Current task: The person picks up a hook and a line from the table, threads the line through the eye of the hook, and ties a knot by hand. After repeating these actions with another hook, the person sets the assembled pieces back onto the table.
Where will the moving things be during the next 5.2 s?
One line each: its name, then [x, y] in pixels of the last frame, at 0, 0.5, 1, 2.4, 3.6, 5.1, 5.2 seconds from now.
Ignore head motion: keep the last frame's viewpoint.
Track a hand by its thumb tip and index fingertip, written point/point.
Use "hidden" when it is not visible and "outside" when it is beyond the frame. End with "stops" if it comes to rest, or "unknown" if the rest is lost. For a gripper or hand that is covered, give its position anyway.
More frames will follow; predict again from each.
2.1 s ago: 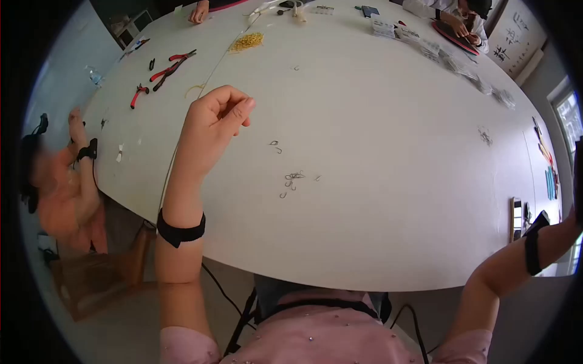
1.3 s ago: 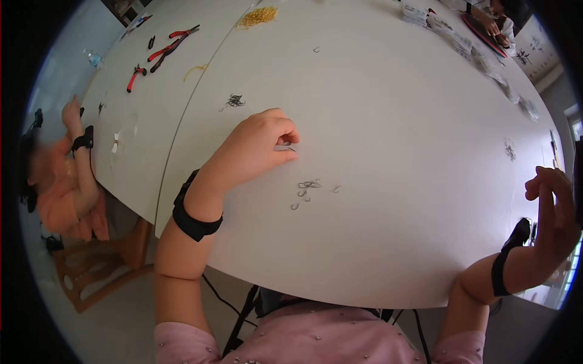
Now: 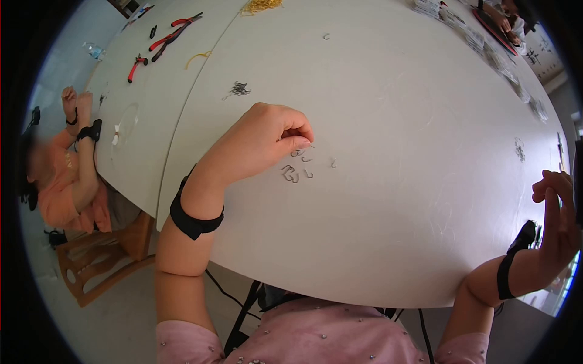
left hand: [303, 141]/[304, 142] [296, 150]/[299, 146] [297, 139]/[299, 134] [234, 105]/[215, 94] [231, 79]/[230, 84] [224, 85]/[223, 85] [223, 83]/[224, 85]
right hand: [547, 182]/[546, 173] [545, 179]/[544, 169] [545, 178]/[542, 169] [542, 186]/[540, 173] [536, 191]/[536, 178] stops

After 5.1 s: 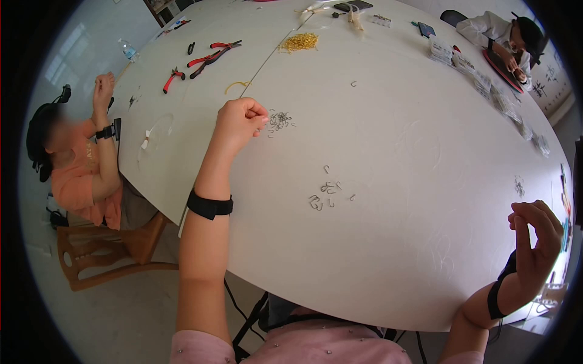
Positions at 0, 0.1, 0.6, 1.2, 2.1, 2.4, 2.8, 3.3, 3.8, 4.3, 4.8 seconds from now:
small metal fishing hook: hidden hidden hidden hidden hidden hidden [361, 186] [375, 219] [420, 197] [478, 194] [502, 197]
left hand: [264, 116]/[263, 117] [263, 115]/[264, 117] [255, 147]/[246, 130] [261, 107]/[254, 111] [340, 173]/[335, 168] [348, 199]/[344, 193] [359, 187]/[356, 183] [374, 218]/[377, 198] [350, 191]/[353, 173] [350, 196]/[349, 189] [307, 184]/[300, 170]
right hand: [518, 217]/[517, 206] [518, 218]/[517, 207] [516, 218]/[516, 206] [519, 221]/[519, 209] [432, 253]/[441, 249] [421, 251]/[431, 249] [409, 230]/[404, 216] [384, 225]/[382, 215] [421, 209]/[418, 207] [475, 203]/[472, 204] [501, 205]/[497, 205]

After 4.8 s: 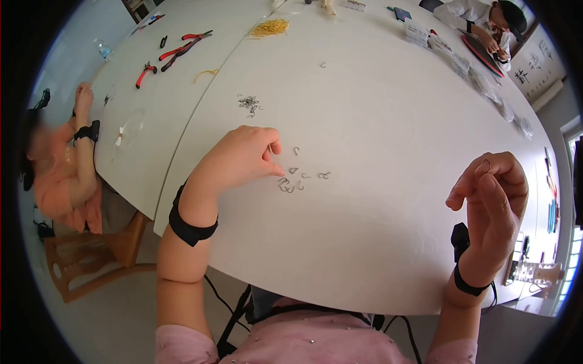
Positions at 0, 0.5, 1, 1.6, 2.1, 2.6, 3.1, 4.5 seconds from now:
small metal fishing hook: [486, 165] [488, 169] [491, 169] [488, 168] [357, 204] [372, 202] [366, 202] [422, 193]
small tangle of fishing hooks: hidden hidden hidden hidden [289, 185] [291, 182] hidden [258, 170]
left hand: [276, 166]/[268, 153] [297, 176]/[290, 173] [288, 161]/[282, 163] [289, 158]/[288, 159] [279, 146]/[275, 148] [286, 186]/[290, 174] [262, 168]/[260, 166] [328, 176]/[328, 169]
right hand: [486, 173]/[481, 174] [486, 178]/[483, 175] [489, 178]/[483, 177] [483, 177]/[478, 177] [369, 202]/[369, 202] [385, 199]/[392, 205] [380, 201]/[385, 204] [430, 199]/[432, 195]

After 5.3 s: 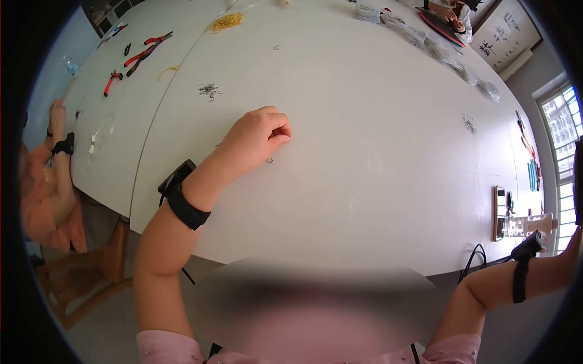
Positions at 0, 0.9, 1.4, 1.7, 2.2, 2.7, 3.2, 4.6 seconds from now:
small metal fishing hook: hidden hidden hidden [352, 248] [365, 194] [383, 216] [408, 249] [334, 222]
left hand: [284, 137]/[280, 136] [284, 139]/[278, 138] [285, 140]/[281, 139] [285, 140]/[281, 139] [284, 141]/[280, 140] [284, 139]/[280, 139] [275, 119]/[273, 119] [325, 224]/[322, 224]

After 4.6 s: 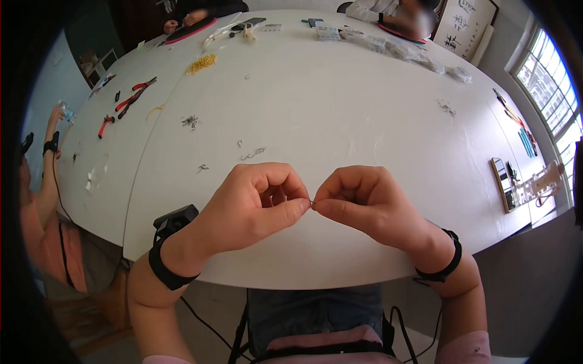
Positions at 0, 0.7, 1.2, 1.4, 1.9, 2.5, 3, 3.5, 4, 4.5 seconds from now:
small metal fishing hook: [312, 204] [312, 217] [314, 225] [313, 223] [313, 219] [316, 213] [312, 222] [318, 214] [313, 207] [315, 209]
clear fishing line: [315, 204] [314, 207] [316, 217] [316, 215] [316, 210] [317, 207] [313, 214] [316, 205] [315, 200] [318, 200]
left hand: [301, 206]/[299, 209] [308, 212]/[303, 216] [309, 218]/[299, 225] [308, 215]/[299, 224] [309, 213]/[300, 222] [307, 205]/[303, 216] [304, 218]/[298, 224] [293, 203]/[296, 208] [309, 203]/[303, 211] [310, 201]/[308, 210]
right hand: [321, 205]/[320, 209] [322, 207]/[321, 208] [325, 214]/[321, 215] [326, 212]/[321, 213] [326, 207]/[324, 208] [323, 201]/[321, 203] [320, 210]/[320, 213] [324, 204]/[324, 205] [322, 196]/[317, 197] [325, 196]/[321, 200]

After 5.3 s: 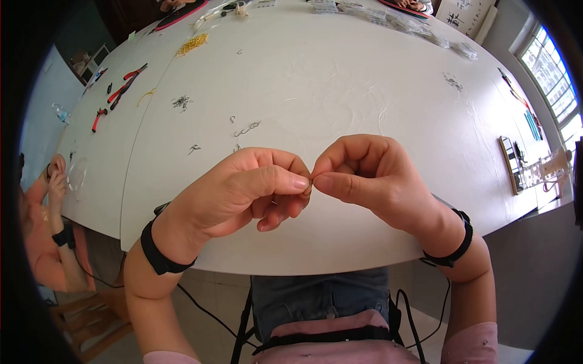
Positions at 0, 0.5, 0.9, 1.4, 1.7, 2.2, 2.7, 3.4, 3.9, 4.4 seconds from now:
small metal fishing hook: [309, 187] [310, 185] [309, 182] [260, 123] [201, 77] [160, 70] [107, 204] [200, 258] [211, 241] [345, 275]
clear fishing line: [312, 179] [311, 180] [315, 177] [301, 148] [301, 117] hidden hidden hidden hidden hidden
left hand: [304, 175]/[302, 196] [306, 180]/[304, 199] [304, 176]/[302, 196] [255, 122]/[254, 139] [195, 75]/[197, 89] [150, 74]/[158, 82] [100, 203]/[103, 211] [190, 257]/[190, 273] [199, 239]/[202, 265] [329, 272]/[338, 289]
right hand: [320, 177]/[315, 178] [319, 181]/[317, 184] [325, 172]/[324, 176] [354, 170]/[355, 174] [423, 163]/[424, 166] [512, 204]/[511, 205] [531, 215]/[530, 215] [533, 240]/[532, 243] [534, 239]/[532, 243] [434, 293]/[441, 266]

